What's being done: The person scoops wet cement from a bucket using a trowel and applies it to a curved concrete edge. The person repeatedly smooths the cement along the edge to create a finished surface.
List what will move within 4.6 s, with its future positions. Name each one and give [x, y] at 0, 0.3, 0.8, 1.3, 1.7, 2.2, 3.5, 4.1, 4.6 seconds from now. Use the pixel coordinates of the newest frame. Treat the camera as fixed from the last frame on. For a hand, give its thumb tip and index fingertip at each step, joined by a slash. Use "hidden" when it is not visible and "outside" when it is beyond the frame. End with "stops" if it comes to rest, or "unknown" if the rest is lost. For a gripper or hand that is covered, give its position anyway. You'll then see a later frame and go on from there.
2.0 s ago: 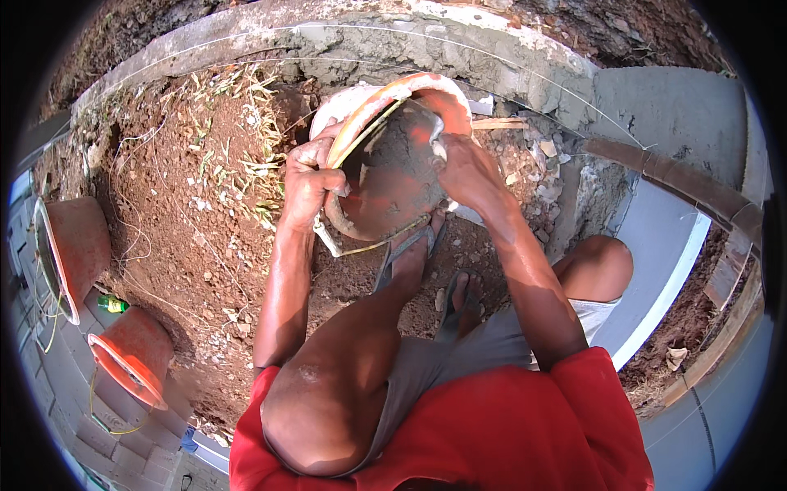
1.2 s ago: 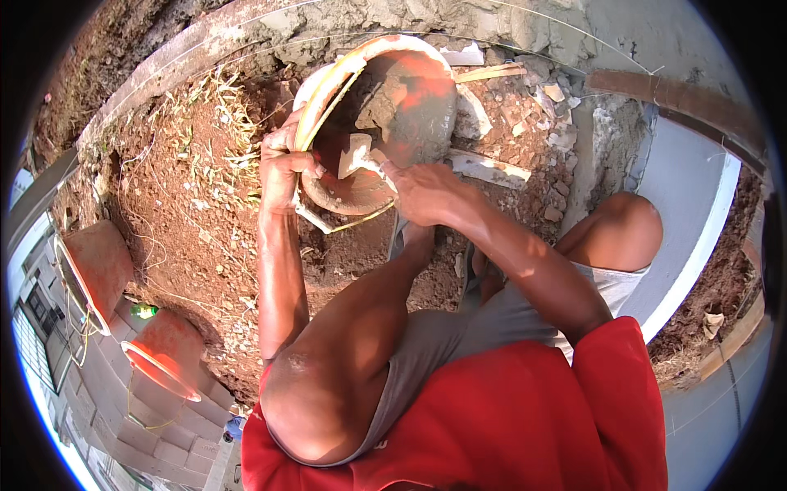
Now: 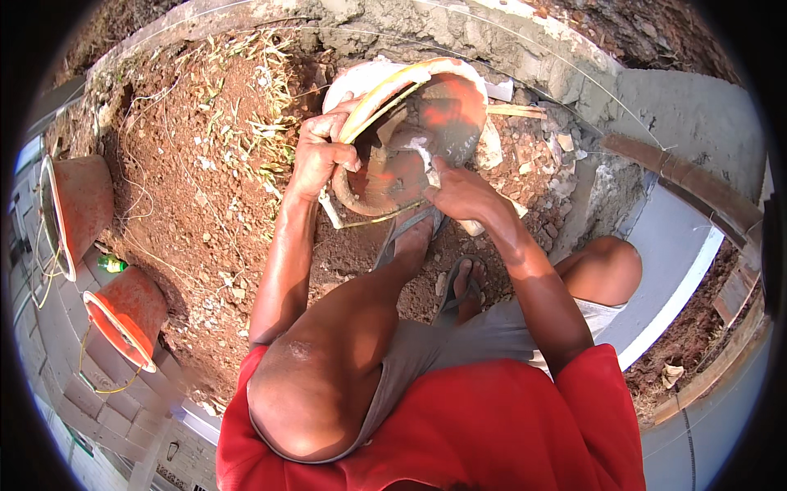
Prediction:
cement-stained orange bucket: [405, 135] [401, 135] [398, 142] [395, 142] [400, 124] [379, 135] [400, 116] [396, 124] [399, 123]
pointed trowel with wooden handle: [418, 150] [426, 153] [465, 162] [420, 163] [386, 160] [492, 92] [429, 117] [433, 101] [454, 136]
left hand: [354, 164]/[339, 154] [348, 173]/[343, 158] [368, 174]/[345, 163] [355, 184]/[335, 172] [341, 184]/[335, 155] [326, 169]/[322, 129] [354, 141]/[366, 101] [344, 155]/[352, 133] [394, 175]/[370, 172]
right hand: [428, 188]/[440, 153] [422, 189]/[445, 162] [463, 176]/[470, 172] [427, 175]/[431, 165] [394, 182]/[406, 174] [507, 128]/[498, 107] [432, 153]/[440, 130] [434, 153]/[449, 151] [455, 145]/[472, 123]

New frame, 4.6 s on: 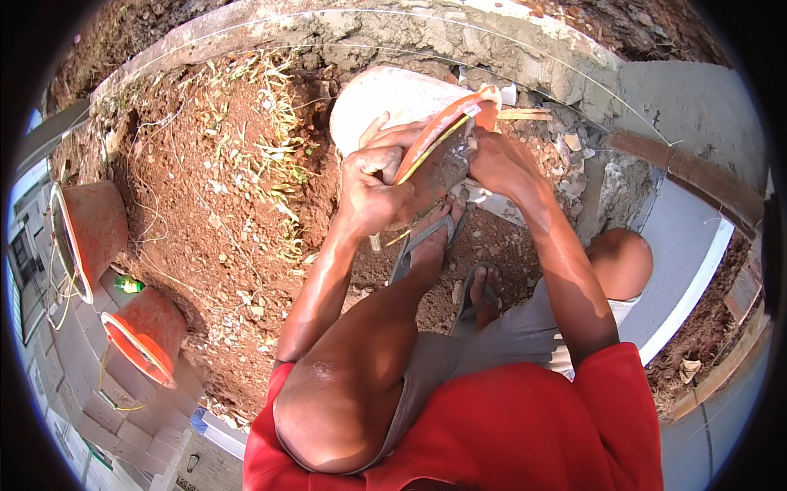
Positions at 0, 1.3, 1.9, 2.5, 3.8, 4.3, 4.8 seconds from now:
cement-stained orange bucket: [409, 137] [345, 166] [320, 167] [360, 166] [423, 147] [414, 150] [393, 163]
pointed trowel with wooden handle: [465, 145] [438, 71] [361, 19] [451, 37] [429, 156] [418, 171] [433, 206]
left hand: [407, 190]/[384, 188] [334, 199]/[324, 168] [337, 201]/[329, 170] [347, 188]/[339, 149] [357, 178]/[341, 169] [369, 184]/[358, 171] [394, 205]/[363, 199]
right hand: [466, 154]/[481, 130] [452, 102]/[440, 100] [362, 27]/[379, 42] [451, 46]/[473, 64] [454, 195]/[455, 175] [450, 208]/[445, 188] [430, 222]/[435, 219]

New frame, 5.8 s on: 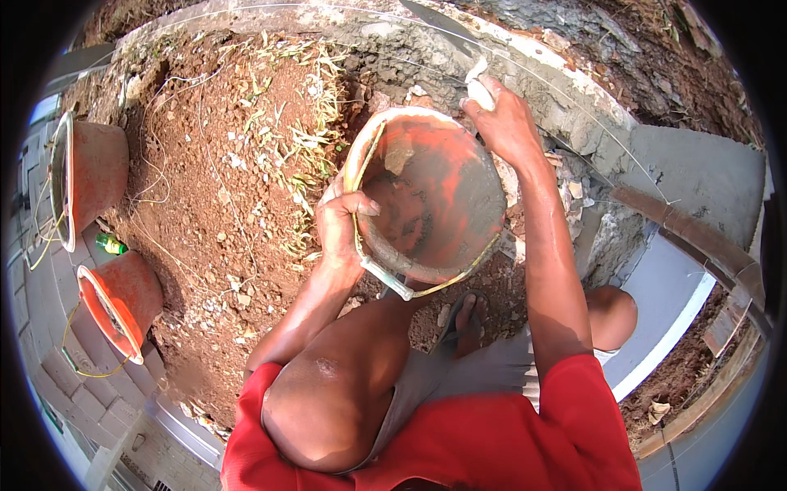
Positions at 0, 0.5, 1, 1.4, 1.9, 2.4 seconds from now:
cement-stained orange bucket: [422, 194] [369, 202] hidden hidden hidden hidden
pointed trowel with wooden handle: [467, 54] [530, 154] [573, 253] [605, 372] [589, 416] [652, 351]
left hand: [369, 208]/[368, 168] [404, 175]/[402, 135] [324, 267]/[296, 230] [213, 437]/[215, 439] [254, 476]/[259, 471] outside
right hand: [465, 109]/[480, 88] [555, 213]/[546, 201] [587, 383]/[584, 363] [589, 462]/[599, 450] [573, 485]/[585, 465] [638, 417]/[644, 404]

